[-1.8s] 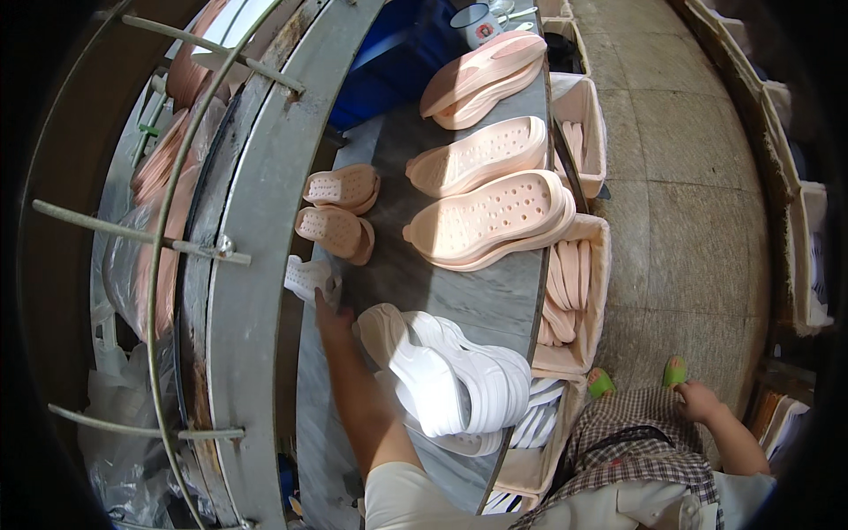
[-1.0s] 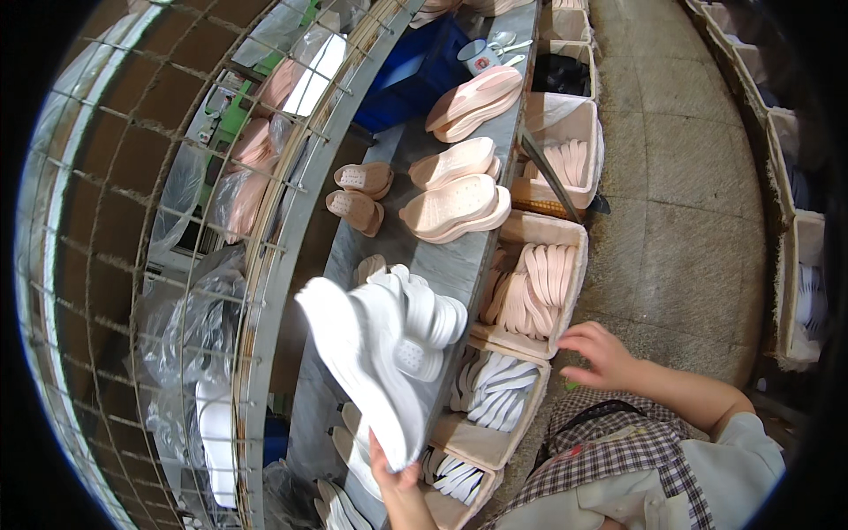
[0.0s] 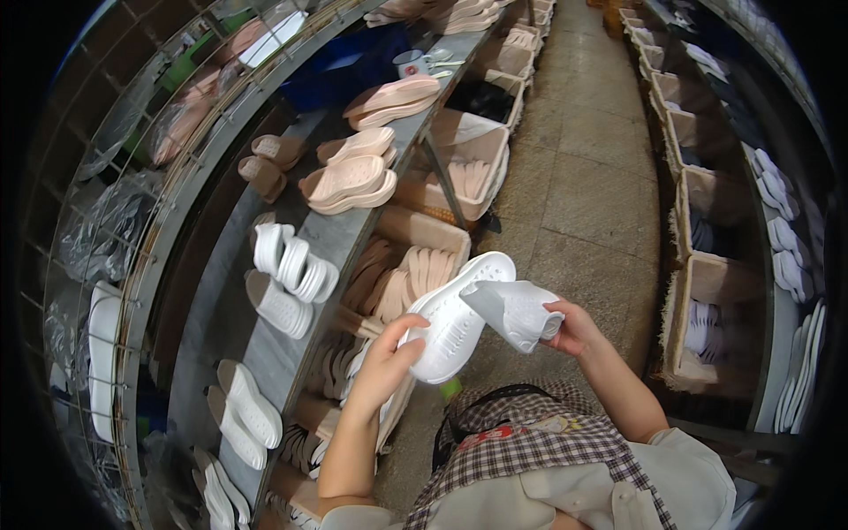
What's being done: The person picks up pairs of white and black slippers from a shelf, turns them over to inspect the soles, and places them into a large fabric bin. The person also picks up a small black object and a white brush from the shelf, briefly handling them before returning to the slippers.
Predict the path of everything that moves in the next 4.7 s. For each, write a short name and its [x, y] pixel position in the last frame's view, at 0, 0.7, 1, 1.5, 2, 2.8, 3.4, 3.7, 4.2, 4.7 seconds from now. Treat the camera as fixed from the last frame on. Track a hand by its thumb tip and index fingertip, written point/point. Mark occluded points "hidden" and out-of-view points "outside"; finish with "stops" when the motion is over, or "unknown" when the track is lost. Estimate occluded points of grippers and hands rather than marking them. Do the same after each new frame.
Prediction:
white shoe sole with gray tread: [511, 310] [466, 322] [406, 356] [395, 386] [426, 373] [416, 369] [428, 361] [445, 365] [447, 370] [444, 334]
white shoe sole with gray tread: [454, 318] [462, 274] [394, 303] [366, 326] [405, 324] [402, 302] [439, 290] [459, 280] [460, 289] [444, 268]
thin red-handled brush: hidden hidden hidden hidden hidden hidden [515, 292] [482, 306] [436, 336] [519, 360]
left hand: [419, 344]/[426, 326] [424, 359]/[425, 343] [409, 383]/[396, 365] [398, 403]/[377, 383] [422, 411]/[399, 387] [414, 385]/[390, 359] [419, 371]/[409, 353] [429, 370]/[427, 352] [434, 372]/[430, 354] [430, 342]/[429, 332]
right hand: [546, 304]/[532, 294] [527, 318]/[518, 300] [477, 374]/[481, 342] [501, 417]/[497, 415] [505, 403]/[498, 399] [504, 397]/[502, 393] [504, 278]/[493, 292] [452, 300]/[449, 316] [438, 345]/[448, 335] [507, 371]/[509, 338]

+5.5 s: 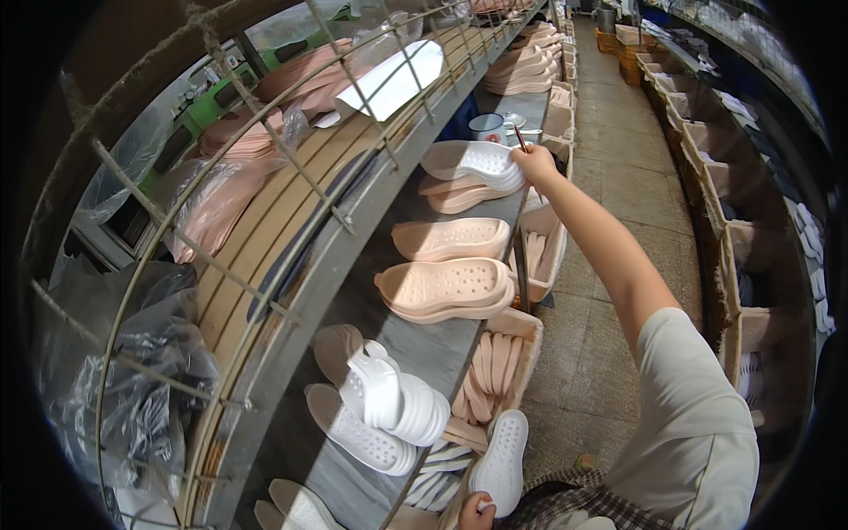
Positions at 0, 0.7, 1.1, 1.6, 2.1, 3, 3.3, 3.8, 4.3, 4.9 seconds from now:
white shoe sole with gray tread: [501, 464] [522, 437] [566, 408] [628, 439] [560, 485] outside outside [404, 523] outside outside
thin red-handled brush: [527, 156] [601, 456] hidden hidden hidden hidden hidden hidden hidden hidden
left hand: [488, 504]/[486, 496] [495, 475]/[495, 469] [525, 447]/[550, 444] [579, 501]/[587, 474] [511, 489]/[458, 475] outside/[447, 527] outside/[432, 525] [399, 522]/[428, 517] outside outside
right hand: [511, 154]/[513, 159] [595, 472]/[590, 467] [606, 490]/[608, 486] [655, 382]/[624, 393] [611, 499]/[571, 477] [550, 490]/[542, 496] [531, 489]/[524, 492] [546, 522]/[551, 523] [528, 529]/[485, 507] [508, 518]/[452, 463]

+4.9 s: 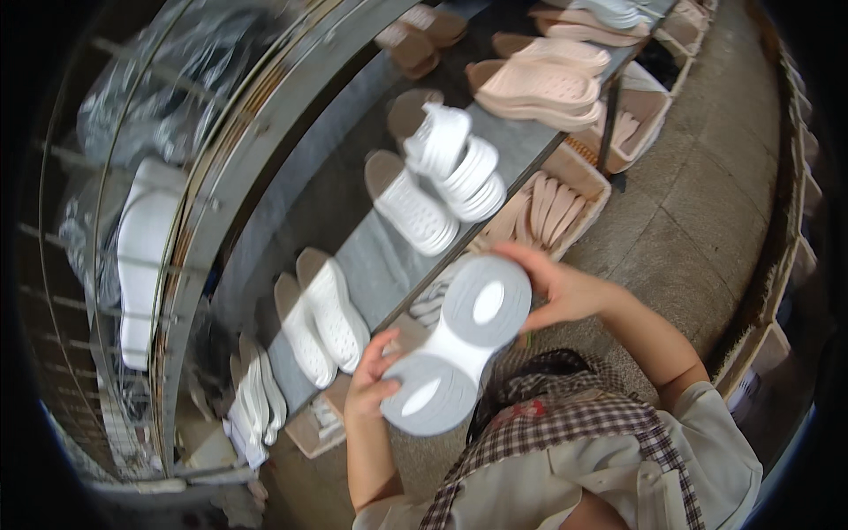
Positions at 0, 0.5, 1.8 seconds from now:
white shoe sole with gray tread: [457, 344] [417, 325] [335, 140]
left hand: [399, 389]/[395, 330] [378, 379]/[359, 325] [306, 123]/[315, 115]
right hand: [521, 332]/[491, 242] [549, 381]/[546, 380] [547, 348]/[546, 343]

